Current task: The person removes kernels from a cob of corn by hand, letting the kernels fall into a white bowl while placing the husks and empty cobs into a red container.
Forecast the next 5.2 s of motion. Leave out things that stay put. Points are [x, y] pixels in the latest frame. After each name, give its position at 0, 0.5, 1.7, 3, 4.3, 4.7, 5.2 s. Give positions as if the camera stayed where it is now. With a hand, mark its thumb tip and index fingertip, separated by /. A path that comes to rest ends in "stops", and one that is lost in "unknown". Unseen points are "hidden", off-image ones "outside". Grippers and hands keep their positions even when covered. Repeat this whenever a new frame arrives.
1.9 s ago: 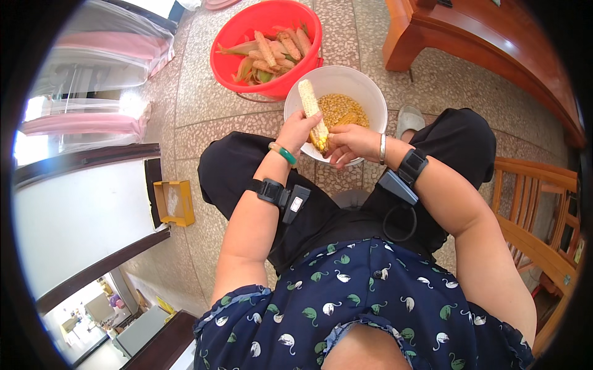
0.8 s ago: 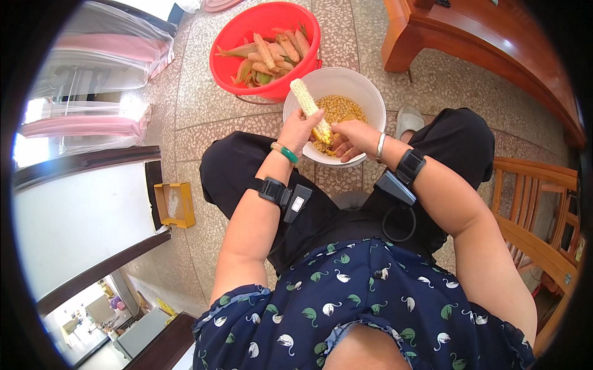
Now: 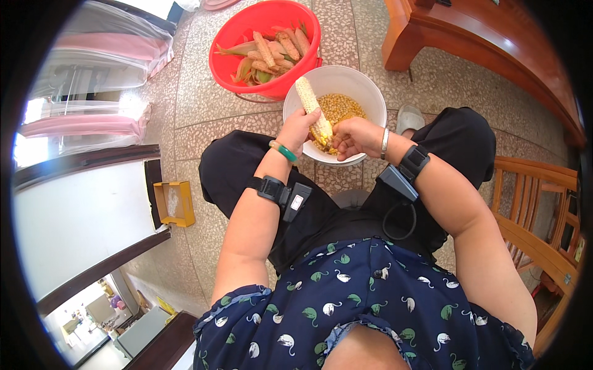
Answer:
right hand: [337, 134]/[332, 139] [330, 139]/[332, 149] [329, 142]/[331, 153] [338, 123]/[337, 128] [342, 130]/[334, 133] [331, 82]/[328, 85] [335, 106]/[330, 109]

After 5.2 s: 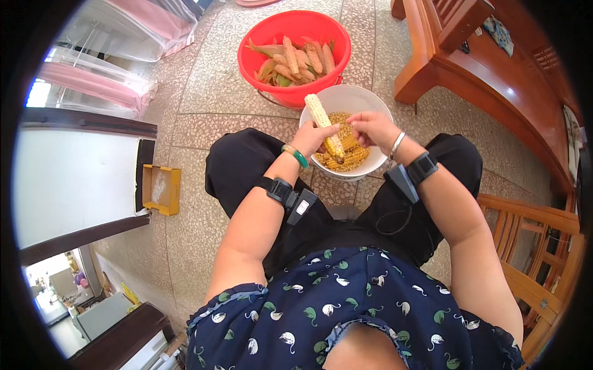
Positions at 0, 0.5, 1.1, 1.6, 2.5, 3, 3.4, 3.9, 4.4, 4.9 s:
right hand: [353, 123]/[347, 125] [350, 141]/[350, 166] [353, 137]/[344, 153] [347, 144]/[341, 156] [346, 144]/[344, 156] [349, 145]/[345, 154] [354, 145]/[346, 145] [349, 131]/[336, 147] [347, 132]/[343, 153] [349, 133]/[339, 151]

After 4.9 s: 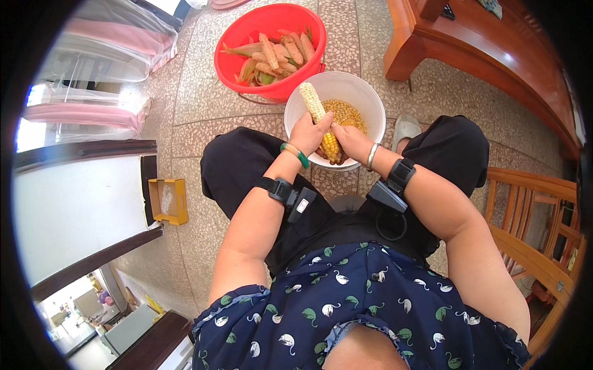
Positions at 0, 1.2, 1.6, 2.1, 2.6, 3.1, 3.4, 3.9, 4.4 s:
partly shelled corn cob: [321, 122] [318, 125] [318, 128] [316, 125] [314, 123] [307, 121] [299, 136] [301, 142] [314, 128]
left hand: [328, 114]/[322, 118] [323, 114]/[324, 122] [327, 118]/[326, 126] [327, 115]/[321, 124] [325, 115]/[319, 122] [315, 106]/[315, 109] [307, 120]/[307, 125] [304, 131]/[306, 135] [315, 120]/[318, 127]
right hand: [334, 123]/[328, 142] [329, 131]/[329, 146] [329, 135]/[330, 149] [330, 130]/[327, 145] [376, 95]/[368, 100] [404, 94]/[401, 95] [385, 138]/[382, 137] [377, 145]/[376, 140] [389, 115]/[387, 119]

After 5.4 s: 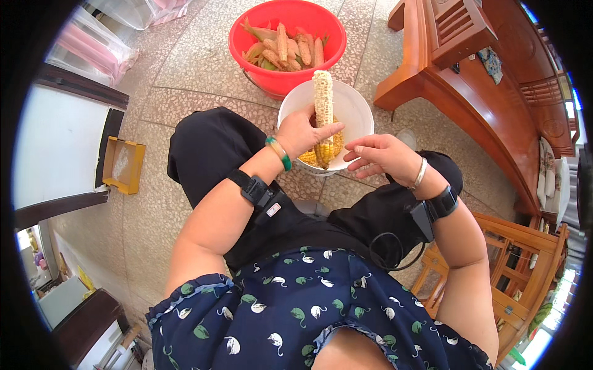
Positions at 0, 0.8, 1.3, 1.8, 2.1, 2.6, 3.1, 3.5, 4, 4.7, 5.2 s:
partly shelled corn cob: [323, 118] [313, 125] [318, 125] [315, 113] [311, 110] [313, 111] [308, 122] [312, 126] [304, 123] [318, 115] [313, 119]
left hand: [340, 127]/[326, 111] [330, 119]/[321, 119] [331, 125]/[321, 119] [328, 109]/[322, 106] [318, 100]/[320, 102] [317, 98]/[321, 104] [313, 104]/[313, 110] [318, 113]/[314, 124] [312, 112]/[311, 122] [324, 102]/[323, 117] [323, 112]/[314, 118]
right hand: [357, 147]/[348, 147] [323, 140]/[314, 148] [326, 146]/[315, 147] [330, 139]/[319, 136] [333, 132]/[324, 129] [331, 127]/[328, 124] [340, 105]/[338, 109] [315, 38]/[324, 43] [325, 48]/[321, 50] [339, 128]/[329, 134] [326, 128]/[311, 136]

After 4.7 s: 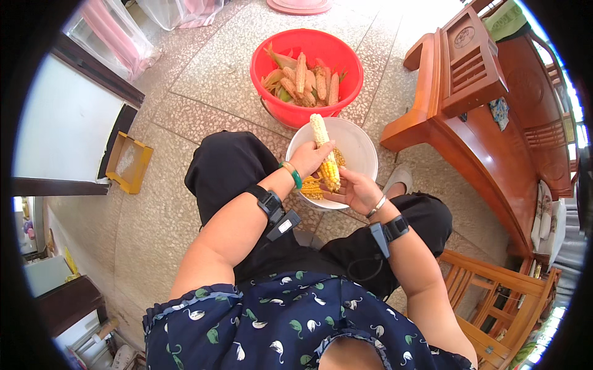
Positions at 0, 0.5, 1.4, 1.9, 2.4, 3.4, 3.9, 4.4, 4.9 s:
partly shelled corn cob: [325, 152] [320, 154] [321, 153] [318, 153] [317, 154] [319, 160] [296, 152] [299, 157] [308, 155]
left hand: [333, 141]/[329, 154] [331, 149]/[320, 153] [333, 148]/[321, 148] [329, 145]/[317, 148] [327, 148]/[314, 150] [332, 151]/[321, 153] [304, 144]/[299, 154] [305, 146]/[302, 156] [315, 144]/[309, 152]
right hand: [343, 168]/[333, 171] [332, 166]/[316, 172] [334, 163]/[325, 167] [329, 166]/[315, 167] [329, 168]/[315, 172] [344, 131]/[341, 133] [319, 33]/[319, 33] [310, 35]/[312, 34] [312, 37]/[313, 36]

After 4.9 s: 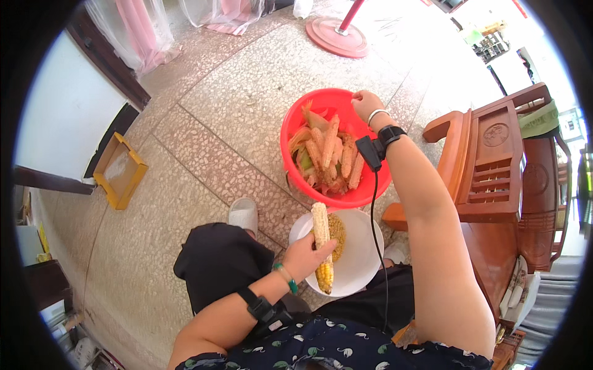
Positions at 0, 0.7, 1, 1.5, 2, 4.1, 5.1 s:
partly shelled corn cob: [322, 247] [340, 235] [353, 251] [338, 244] [336, 242] stops
left hand: [333, 241]/[323, 241] [350, 230]/[343, 234] [366, 246]/[355, 249] [349, 237]/[339, 238] [349, 239]/[337, 234] [349, 234]/[339, 231] [351, 240]/[334, 226]
right hand: [353, 100]/[353, 98] [360, 256]/[344, 255] [365, 274]/[348, 271] [351, 266]/[334, 264] [348, 257]/[332, 260] [350, 258]/[336, 255] [349, 253]/[332, 256]

